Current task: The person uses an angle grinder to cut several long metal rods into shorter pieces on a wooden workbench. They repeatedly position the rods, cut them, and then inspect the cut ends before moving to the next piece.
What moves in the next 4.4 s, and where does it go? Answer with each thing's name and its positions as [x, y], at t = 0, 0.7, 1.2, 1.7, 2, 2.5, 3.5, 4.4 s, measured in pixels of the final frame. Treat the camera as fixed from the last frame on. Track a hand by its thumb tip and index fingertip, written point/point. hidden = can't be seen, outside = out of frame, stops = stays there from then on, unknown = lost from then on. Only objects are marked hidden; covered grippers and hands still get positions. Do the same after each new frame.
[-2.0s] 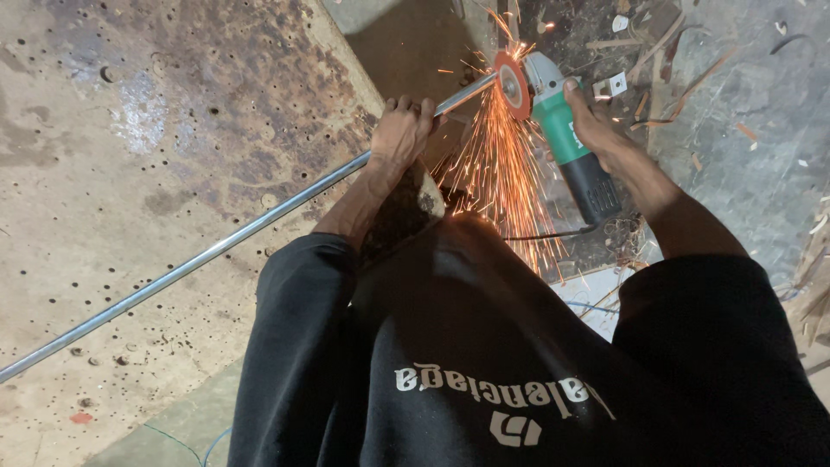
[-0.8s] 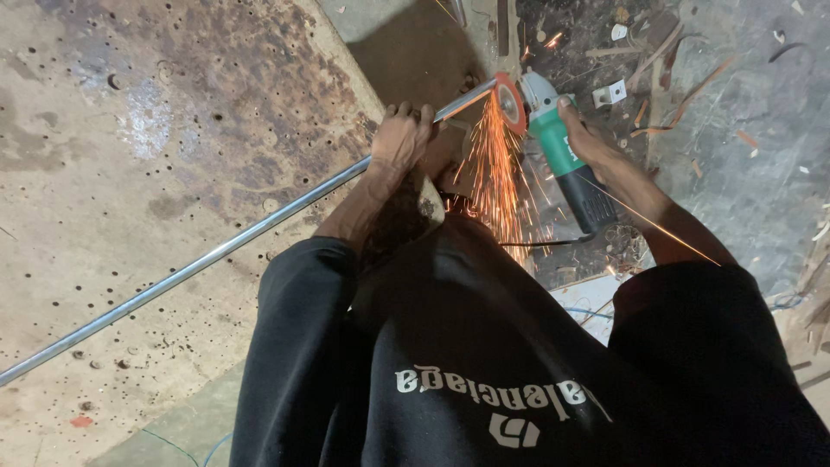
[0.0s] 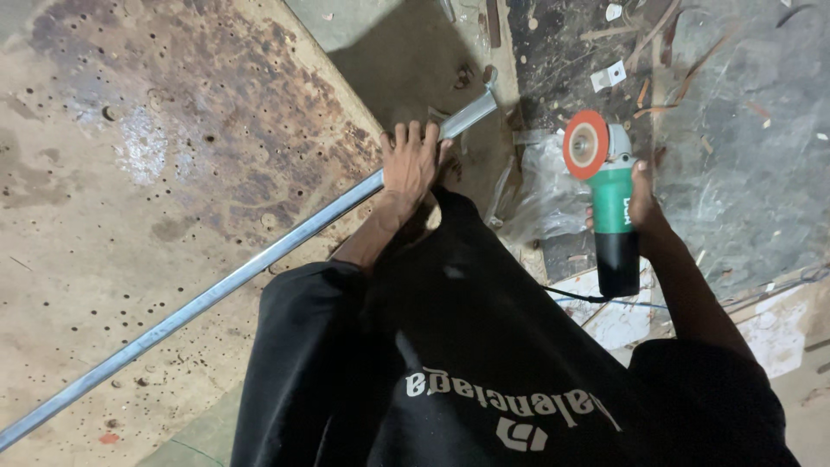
green angle grinder with orange disc: [611, 201] [619, 211] [602, 207] [616, 212] [607, 204] [538, 202] [546, 192] [574, 198]
long silver metal rod: [253, 269] [262, 267] [280, 279] [268, 289] [269, 272] [270, 257] [272, 260] [269, 236]
left hand: [447, 144]/[433, 129] [482, 122]/[467, 104] [483, 183]/[455, 160] [467, 210]/[455, 189] [438, 193]/[419, 176] [419, 165]/[405, 170] [439, 156]/[425, 165] [449, 130]/[428, 128]
right hand: [647, 161]/[596, 185] [659, 177]/[604, 199] [644, 177]/[590, 197] [666, 188]/[603, 203] [649, 178]/[593, 192] [548, 170]/[535, 192] [550, 158]/[539, 189] [591, 161]/[566, 185]

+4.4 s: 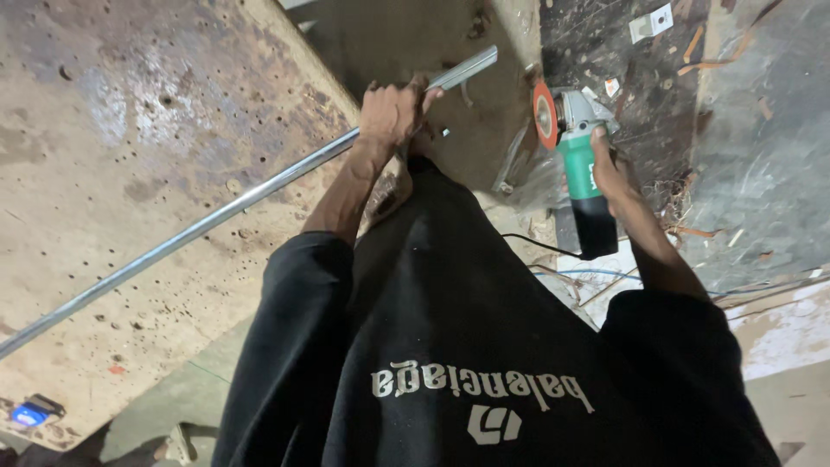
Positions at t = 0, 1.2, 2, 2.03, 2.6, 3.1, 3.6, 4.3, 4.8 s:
green angle grinder with orange disc: [581, 169] [566, 117] [567, 111] [567, 111] [563, 143] [604, 199] [640, 136] [368, 134] [228, 172]
long silver metal rod: [253, 196] [243, 211] [240, 214] [240, 214] [234, 216] [243, 218] [273, 194] [165, 232] [165, 232]
left hand: [440, 90]/[421, 86] [437, 73]/[420, 92] [439, 71]/[419, 92] [439, 71]/[419, 91] [432, 70]/[414, 74] [364, 151]/[361, 114] [370, 159]/[371, 139] [387, 269]/[363, 243] [309, 233]/[275, 209]
right hand: [602, 128]/[576, 153] [566, 65]/[561, 110] [564, 65]/[564, 105] [563, 64]/[564, 105] [566, 100]/[568, 133] [651, 178]/[594, 186] [727, 118]/[625, 120] [418, 80]/[360, 95] [236, 176]/[241, 188]

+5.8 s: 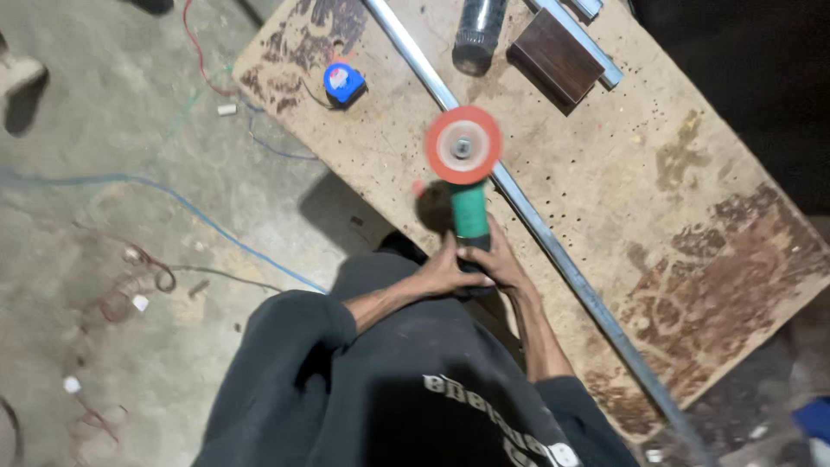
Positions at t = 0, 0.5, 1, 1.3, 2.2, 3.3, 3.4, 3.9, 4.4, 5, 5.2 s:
green angle grinder with orange disc: [468, 201] [332, 152] [312, 112] [305, 90] [308, 107] [311, 108] [314, 109] [293, 73] stops
short silver metal rod: hidden hidden hidden hidden outside outside outside outside [540, 9] [625, 186] [586, 273]
left hand: [487, 283]/[465, 219] [390, 238]/[366, 196] [359, 210]/[343, 174] [357, 201]/[329, 152] [355, 221]/[325, 174] [369, 221]/[337, 174] [367, 220]/[338, 176] [319, 151]/[340, 160] [335, 211]/[348, 210] [366, 227]/[380, 230] [390, 257]/[397, 261]
right hand: [462, 249]/[467, 210] [352, 217]/[366, 177] [336, 180]/[362, 147] [359, 160]/[369, 140] outside outside outside [418, 70]/[430, 47] [577, 40]/[588, 25] [651, 265]/[682, 250] [604, 330]/[632, 317]

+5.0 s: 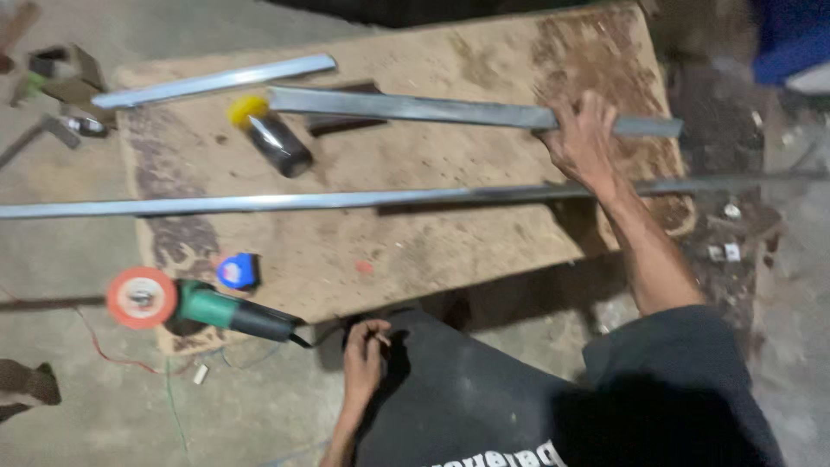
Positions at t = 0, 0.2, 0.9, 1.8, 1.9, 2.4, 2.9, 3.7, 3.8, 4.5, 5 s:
long silver metal rod: [363, 200] [363, 200] [363, 200] [463, 207] [478, 206] [516, 198] [522, 194] [536, 191] stops
short silver metal rod: [473, 113] [526, 181] [585, 218] [606, 209] [604, 211] [572, 215] [560, 209] [556, 198] [552, 198] [556, 195] [556, 191]
left hand: [373, 331]/[384, 322] [411, 328]/[419, 325] [470, 305]/[460, 301] [521, 213]/[529, 200] [519, 224]/[524, 205] [514, 221]/[519, 200] [516, 213]/[516, 194] [511, 204]/[512, 189] [509, 204]/[509, 189] [511, 202]/[511, 185] [518, 200]/[520, 184]
right hand: [548, 130]/[549, 102] [582, 196]/[584, 168] [602, 231]/[601, 208] [617, 217]/[613, 199] [613, 221]/[616, 200] [601, 211]/[598, 199] [588, 210]/[581, 196] [595, 193]/[593, 179] [590, 190]/[586, 183] [597, 193]/[590, 170] [581, 191]/[573, 167]

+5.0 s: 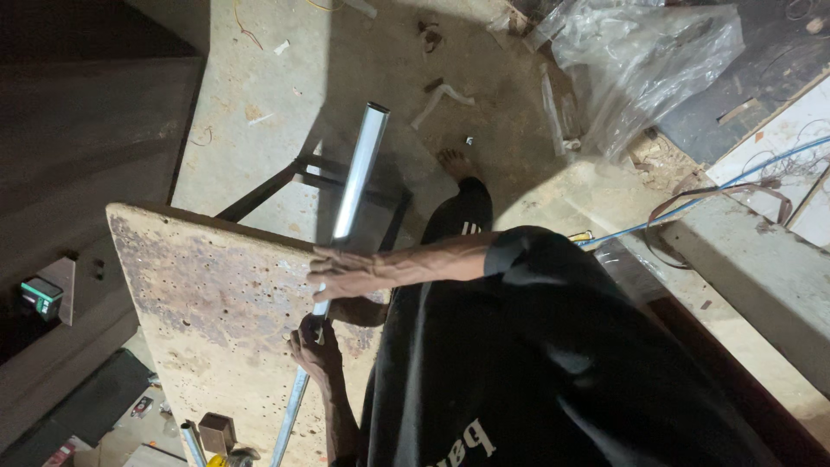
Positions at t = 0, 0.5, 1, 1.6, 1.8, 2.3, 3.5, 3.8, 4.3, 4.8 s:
long silver metal rod: [301, 380] [302, 376] [308, 373] [364, 293] [381, 260] [384, 226] [372, 295] [379, 281] [393, 271] [395, 277]
short silver metal rod: [342, 231] [348, 231] [381, 204] [399, 165] [400, 158] [393, 146] [370, 233] [379, 223] [394, 204] [393, 212]
left hand: [326, 316]/[312, 310] [329, 313]/[315, 308] [364, 322]/[360, 314] [378, 327]/[378, 318] [361, 333]/[358, 330] [309, 235]/[307, 246] [340, 328]/[333, 321] [345, 334]/[338, 336] [360, 320]/[344, 323] [365, 321]/[348, 324]
right hand: [328, 293]/[302, 289] [334, 302]/[322, 301] [368, 258]/[360, 255] [408, 162]/[407, 166] [405, 147]/[405, 149] [403, 125]/[392, 147] [359, 243]/[351, 210] [351, 212]/[351, 208] [364, 200]/[383, 190] [365, 211]/[377, 193]

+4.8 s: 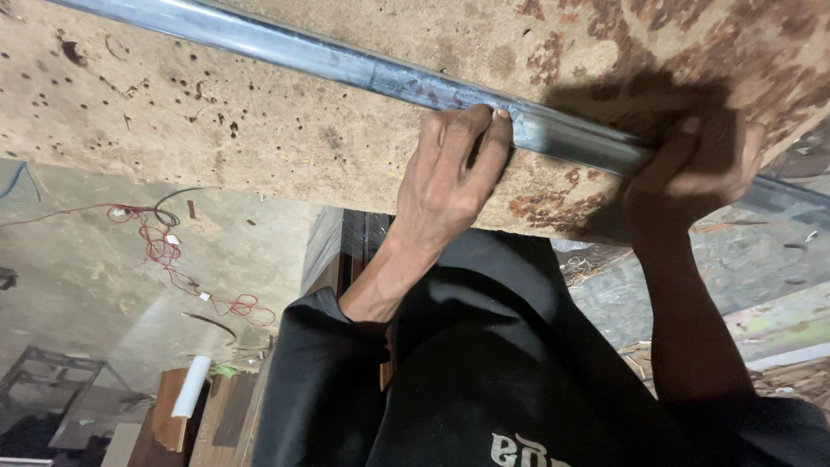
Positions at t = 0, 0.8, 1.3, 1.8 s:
long silver metal rod: [467, 97] [464, 99] [474, 102] [495, 109]
short silver metal rod: [674, 170] [674, 172] [683, 89] hidden
left hand: [491, 138]/[498, 116] [486, 140]/[480, 124] [457, 109]/[449, 96] [449, 104]/[441, 92]
right hand: [692, 129]/[690, 129] [700, 124]/[703, 132] [735, 60]/[751, 57] [667, 100]/[684, 93]

